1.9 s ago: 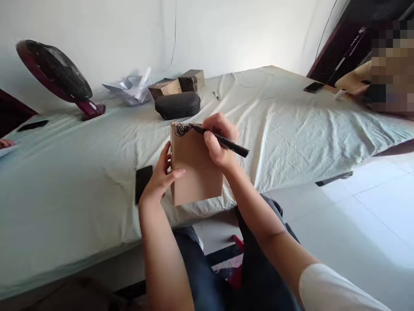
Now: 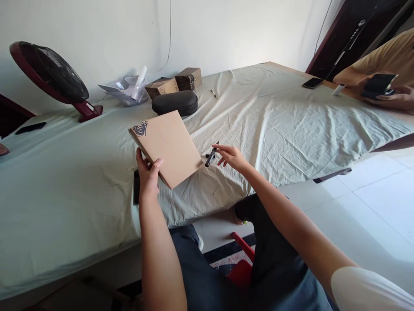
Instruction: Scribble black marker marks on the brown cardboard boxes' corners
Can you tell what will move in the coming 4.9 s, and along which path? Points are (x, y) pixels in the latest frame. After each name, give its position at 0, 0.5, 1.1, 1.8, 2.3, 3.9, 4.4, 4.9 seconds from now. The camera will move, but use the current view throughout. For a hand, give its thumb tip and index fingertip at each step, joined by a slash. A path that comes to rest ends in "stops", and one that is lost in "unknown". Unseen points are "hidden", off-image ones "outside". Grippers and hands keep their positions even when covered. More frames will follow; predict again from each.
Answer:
brown cardboard box with a scribbled corner: (167, 149) (165, 147) (162, 147) (158, 147) (159, 147) (170, 149) stops
black marker pen: (212, 155) (224, 153) stops
left hand: (162, 159)/(140, 147) (161, 161)/(138, 146) (158, 161)/(136, 148) (155, 161)/(133, 148) (154, 163)/(134, 147) unknown
right hand: (214, 151)/(210, 148) (225, 158)/(222, 149) (224, 160)/(216, 157) (202, 149)/(209, 154) (202, 151)/(209, 158) (190, 162)/(188, 137) stops

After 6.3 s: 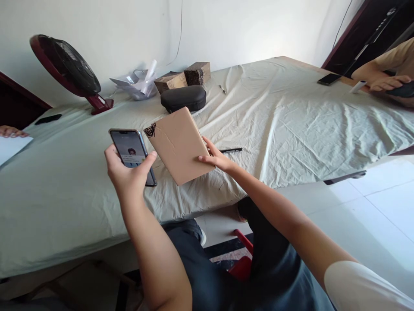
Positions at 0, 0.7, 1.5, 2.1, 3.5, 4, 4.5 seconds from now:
brown cardboard box with a scribbled corner: (180, 144) (187, 136) (190, 139) (193, 127) (191, 141) (187, 151) (187, 146)
black smartphone: (133, 156) (141, 181) (141, 185) stops
left hand: (150, 154)/(125, 145) (152, 169)/(135, 169) (180, 166)/(168, 146) (180, 152)/(191, 151) (190, 170)/(181, 157) (176, 170)/(179, 156) (169, 175)/(170, 149)
right hand: (197, 158)/(200, 135) (200, 146)/(198, 138) (215, 132)/(200, 141) (214, 138)/(211, 118) unknown

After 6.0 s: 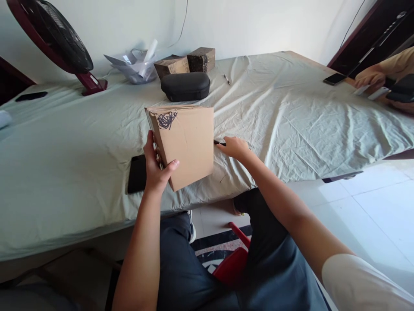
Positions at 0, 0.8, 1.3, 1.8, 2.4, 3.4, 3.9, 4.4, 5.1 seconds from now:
brown cardboard box with a scribbled corner: (183, 145) (182, 144) (192, 136) (194, 147) (195, 149) (179, 144) stops
black marker pen: (228, 144) (237, 114) (267, 119) (253, 123) (239, 126) (233, 141) (226, 144) (226, 142) (239, 145)
black marker cap: (216, 142) (216, 142) (216, 142) (216, 142) (216, 142) (216, 142) (216, 142) (212, 132) hidden
left hand: (179, 164)/(149, 131) (182, 165)/(151, 132) (198, 167)/(160, 129) (198, 168)/(168, 132) (193, 165)/(166, 132) (172, 158)/(148, 132) stops
right hand: (217, 145)/(223, 144) (227, 116)/(227, 115) (227, 100)/(220, 103) unknown

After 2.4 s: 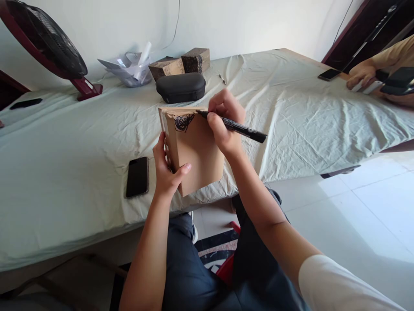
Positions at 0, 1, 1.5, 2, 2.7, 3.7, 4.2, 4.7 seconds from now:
brown cardboard box with a scribbled corner: (193, 150) (177, 145) (176, 144) (176, 144) (178, 144) (180, 141) stops
black marker pen: (233, 126) (231, 141) (223, 144) (223, 142) (236, 145) stops
black marker cap: (213, 142) (213, 142) (213, 142) (209, 133) hidden hidden hidden hidden
black smartphone: (137, 177) (137, 177) (137, 177) (137, 177) (137, 177) (115, 160) (117, 152) (131, 154)
left hand: (191, 166)/(163, 134) (170, 160)/(144, 135) (170, 159)/(144, 134) (170, 160)/(144, 135) (168, 159)/(145, 135) (132, 159)/(90, 150) (141, 151)/(91, 132) (156, 153)/(145, 155)
right hand: (203, 110)/(210, 117) (230, 145)/(227, 140) (221, 146)/(216, 143) (211, 137)/(210, 137) (205, 136)/(205, 127) (198, 153)/(197, 118) stops

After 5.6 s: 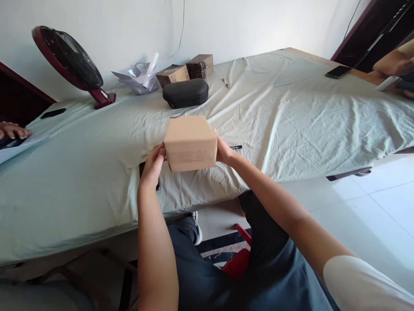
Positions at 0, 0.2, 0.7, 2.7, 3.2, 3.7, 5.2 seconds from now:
brown cardboard box with a scribbled corner: (190, 143) (193, 139) (194, 131) (186, 132) (186, 133) hidden (180, 143)
black marker pen: (234, 147) (234, 147) (234, 147) (234, 147) (234, 147) (234, 147) (226, 146)
left hand: (163, 147)/(171, 143) (160, 145)/(164, 134) (179, 150)/(175, 129) (173, 150)/(176, 147) (167, 145)/(175, 139) unknown
right hand: (213, 128)/(198, 145) (206, 141)/(199, 142) (210, 135)/(204, 141) unknown

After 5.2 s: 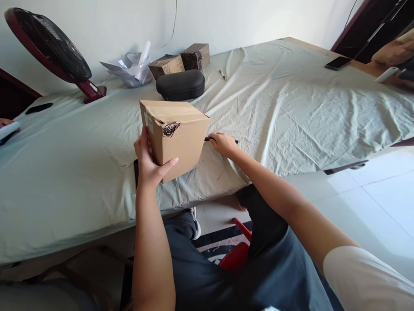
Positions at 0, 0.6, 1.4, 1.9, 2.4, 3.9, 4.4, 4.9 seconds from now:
brown cardboard box with a scribbled corner: (175, 138) (175, 138) (175, 139) (186, 142) (179, 140) hidden (178, 150) (174, 146)
black marker pen: (223, 140) (225, 142) (220, 117) (225, 110) (221, 103) (189, 145) (192, 140) (215, 103)
left hand: (177, 160)/(144, 127) (177, 160)/(144, 127) (176, 159)/(144, 127) (182, 159)/(155, 121) (176, 164)/(149, 122) unknown
right hand: (211, 140)/(209, 140) (212, 144)/(214, 140) (229, 110)/(225, 106) (201, 93)/(203, 98) (193, 96)/(200, 110) (174, 127)/(181, 131) (170, 125)/(170, 127) (204, 86)/(198, 78)

